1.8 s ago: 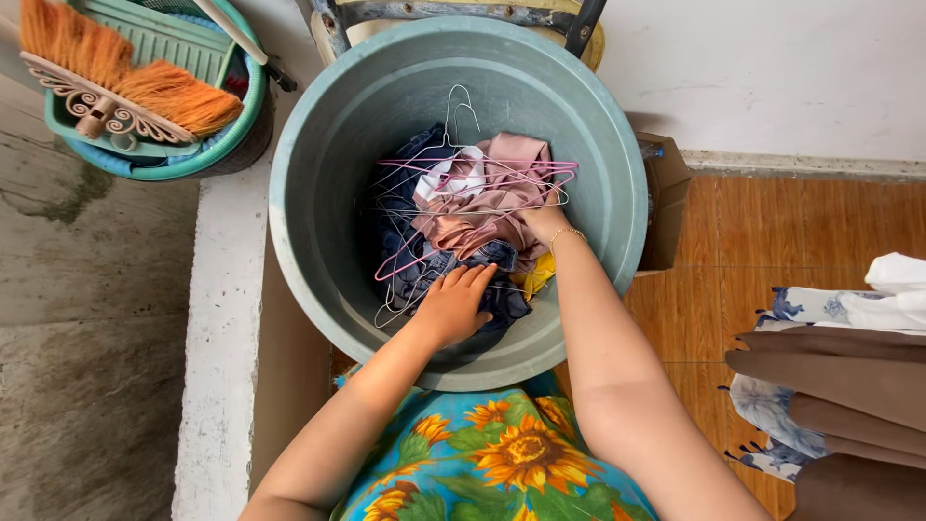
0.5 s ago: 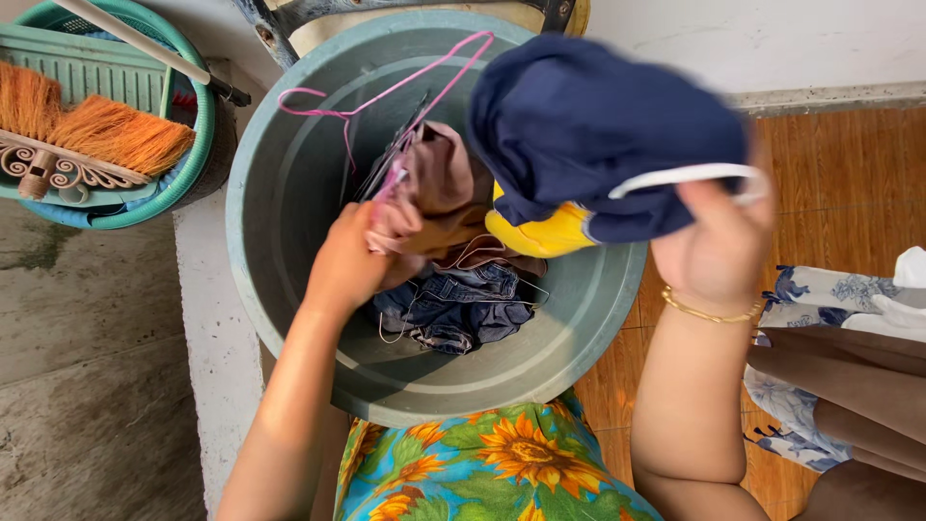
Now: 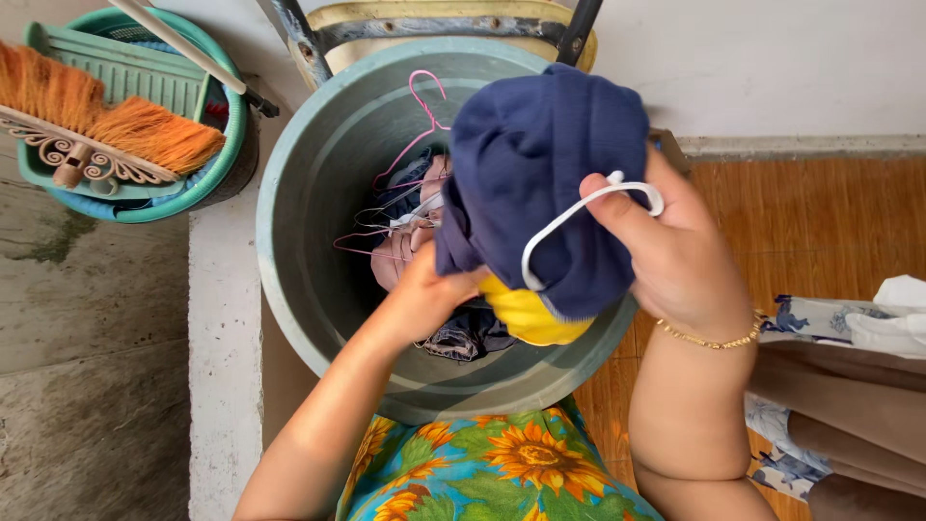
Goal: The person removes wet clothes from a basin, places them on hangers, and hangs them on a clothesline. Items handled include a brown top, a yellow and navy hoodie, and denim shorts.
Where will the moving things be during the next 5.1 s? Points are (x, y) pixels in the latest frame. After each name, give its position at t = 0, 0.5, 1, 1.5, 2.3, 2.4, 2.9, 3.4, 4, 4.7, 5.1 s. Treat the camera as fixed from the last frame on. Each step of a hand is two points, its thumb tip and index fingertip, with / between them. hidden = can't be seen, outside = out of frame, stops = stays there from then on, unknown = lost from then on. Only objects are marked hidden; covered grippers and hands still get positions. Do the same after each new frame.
yellow and navy hoodie: (543, 203) (453, 176) (416, 314) (401, 295) (431, 286) stops
silver wire hanger: hidden hidden (481, 217) (464, 216) (481, 193) (490, 196) (520, 123) (472, 179) (509, 233) (461, 225) (469, 217)
left hand: (499, 267)/(510, 246) (417, 242)/(419, 173) (413, 384)/(422, 376) (397, 344)/(406, 337) (368, 168)/(383, 159) (343, 172)/(359, 164) (411, 196)/(403, 161) (437, 203)/(448, 158) (463, 246)/(461, 224) (414, 171)/(436, 112) (431, 187)/(450, 130)
right hand: (595, 183)/(589, 129) (539, 137)/(542, 69) (517, 171)/(518, 165) (482, 183)/(492, 185) (574, 227)/(587, 233) (580, 227)/(602, 239) (567, 177)/(518, 199) (517, 277)/(519, 272) (490, 235)/(474, 229) (510, 193)/(487, 189) (533, 193)/(510, 192)

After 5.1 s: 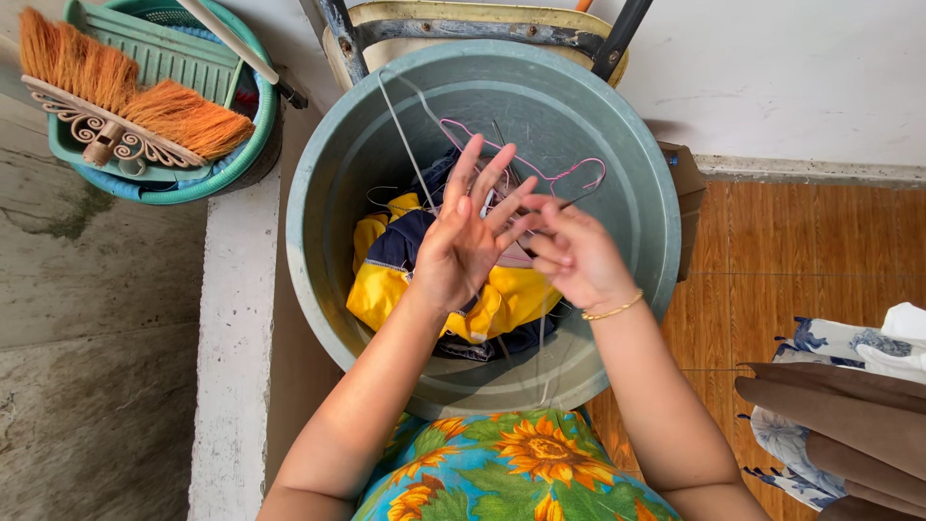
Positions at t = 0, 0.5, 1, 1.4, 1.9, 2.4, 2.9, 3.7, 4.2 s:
yellow and navy hoodie: (456, 294) (439, 277) (454, 162) (481, 174) (485, 214) (502, 167) (447, 252) (442, 220) (443, 202)
silver wire hanger: (492, 224) (700, 180) (667, 188) (613, 175) (576, 152) (752, 61) (663, 182) (580, 157) (574, 172)
left hand: (466, 194)/(483, 138) (457, 255)/(450, 246) (388, 186)/(402, 169) (371, 154)/(433, 92) (477, 145)/(465, 105) (466, 178)/(458, 129) (413, 160)/(419, 198) (425, 185)/(401, 187) (451, 211)/(462, 131)
right hand: (558, 204)/(535, 202) (814, 221)/(756, 235) (707, 187)/(665, 188) (548, 212)/(579, 154) (554, 152)/(542, 139) (719, 38)/(681, 28) (709, 165)/(694, 169) (597, 118)/(570, 145) (595, 168)/(561, 179)

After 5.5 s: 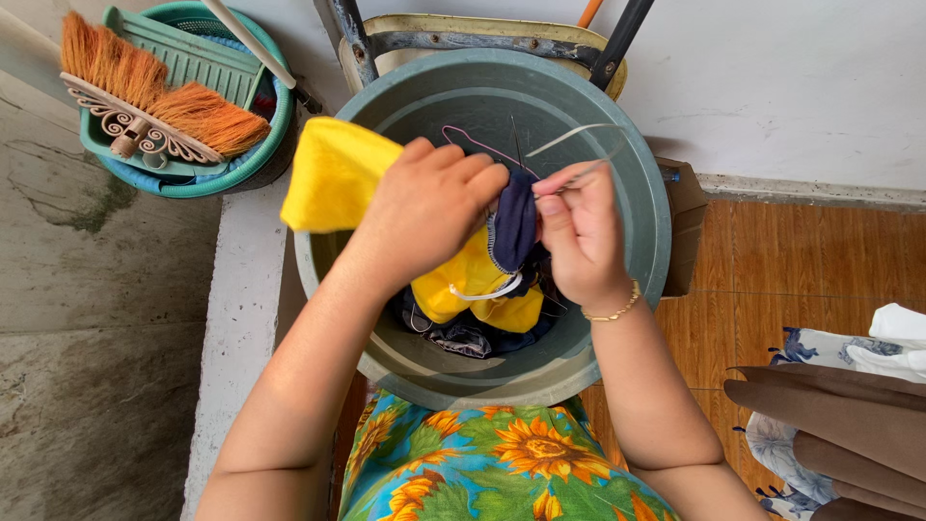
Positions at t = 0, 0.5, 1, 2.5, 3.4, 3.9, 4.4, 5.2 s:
yellow and navy hoodie: (463, 239) (458, 230) (455, 237) (472, 244) (496, 260) (488, 244) (509, 256) (479, 163)
silver wire hanger: (557, 181) (507, 174) (423, 156) (421, 263) (439, 262) (404, 244) (496, 177) (397, 65)
left hand: (496, 196)/(490, 177) (448, 186)/(448, 168) (391, 193)/(393, 122) (565, 235)/(593, 203) (625, 257)/(623, 258) (579, 254)/(568, 257) (447, 219)/(407, 162) (391, 118)/(387, 110)
right hand: (545, 190)/(546, 179) (489, 268)/(499, 233) (531, 264)/(546, 246) (544, 251)/(569, 217) (645, 235)/(673, 260) (571, 216)/(599, 222) (601, 200)/(612, 222) (680, 165)/(681, 162)

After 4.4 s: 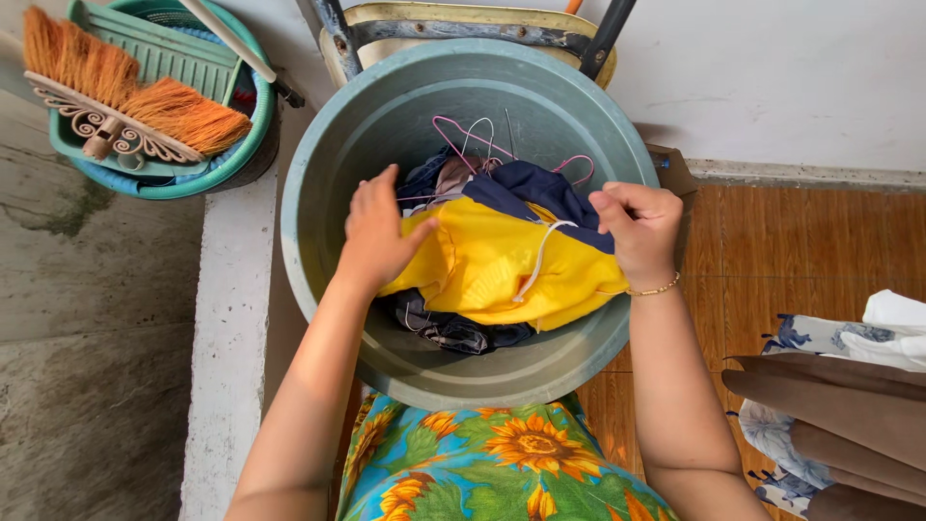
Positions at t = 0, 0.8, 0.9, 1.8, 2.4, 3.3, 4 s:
yellow and navy hoodie: (499, 253) (464, 161) (479, 146) (476, 166) (546, 179) (561, 102) (573, 132)
silver wire hanger: (485, 174) (376, 62) (382, 50) (429, 85) (761, 87) outside (770, 41)
left hand: (436, 217)/(394, 160) (371, 117)/(367, 109) (378, 109)/(371, 101) (418, 176)/(424, 154) (314, 64)/(316, 50) (303, 15)/(319, 1) (497, 181)/(489, 175)
right hand: (591, 194)/(603, 216) (669, 159)/(671, 156) (626, 163)/(618, 154) (591, 154)/(633, 98) (767, 143)/(772, 127) (878, 105)/(880, 97) (729, 111)/(732, 89)

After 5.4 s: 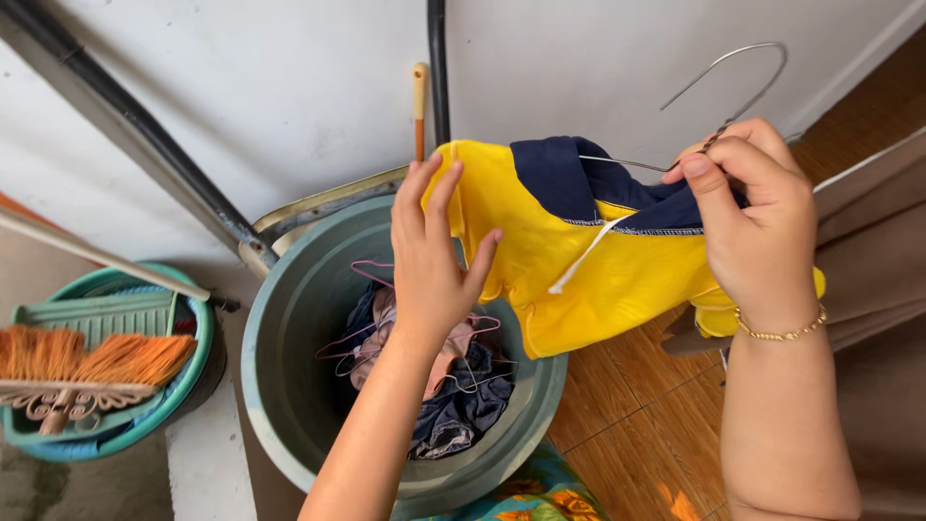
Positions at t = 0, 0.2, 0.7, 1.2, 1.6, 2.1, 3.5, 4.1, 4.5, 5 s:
yellow and navy hoodie: (600, 239) (681, 237) outside outside outside outside outside outside outside hidden
silver wire hanger: (694, 156) (858, 146) outside outside outside outside hidden hidden hidden hidden
left hand: (499, 228)/(457, 162) (639, 189)/(661, 119) outside outside outside outside outside outside outside outside
right hand: (683, 155)/(679, 178) (829, 154)/(816, 191) outside outside outside outside outside outside outside outside

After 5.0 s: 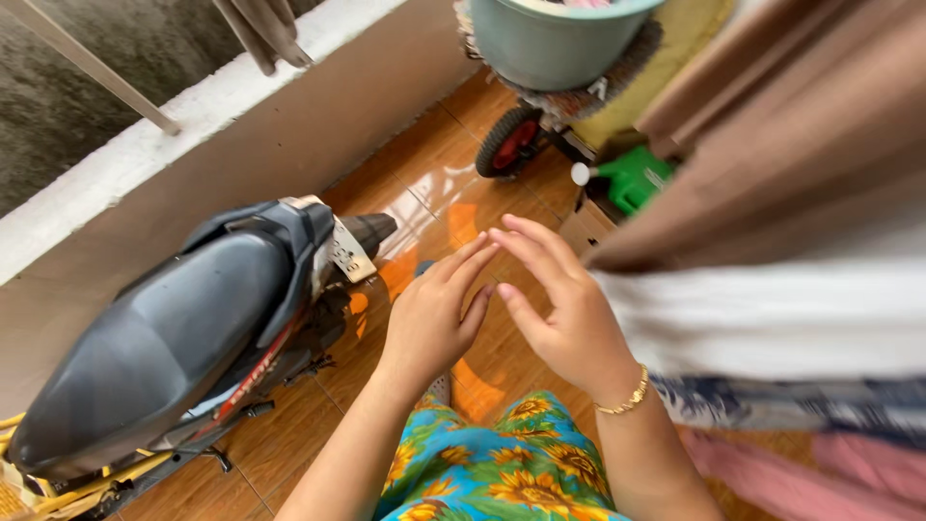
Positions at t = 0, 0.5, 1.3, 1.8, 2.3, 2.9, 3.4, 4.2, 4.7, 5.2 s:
blue denim jeans: hidden outside outside (553, 54) outside outside outside outside outside outside
left hand: (486, 294)/(490, 249) (483, 42)/outside outside outside outside outside outside outside outside outside
right hand: (504, 290)/(495, 235) outside outside outside outside outside outside outside outside outside

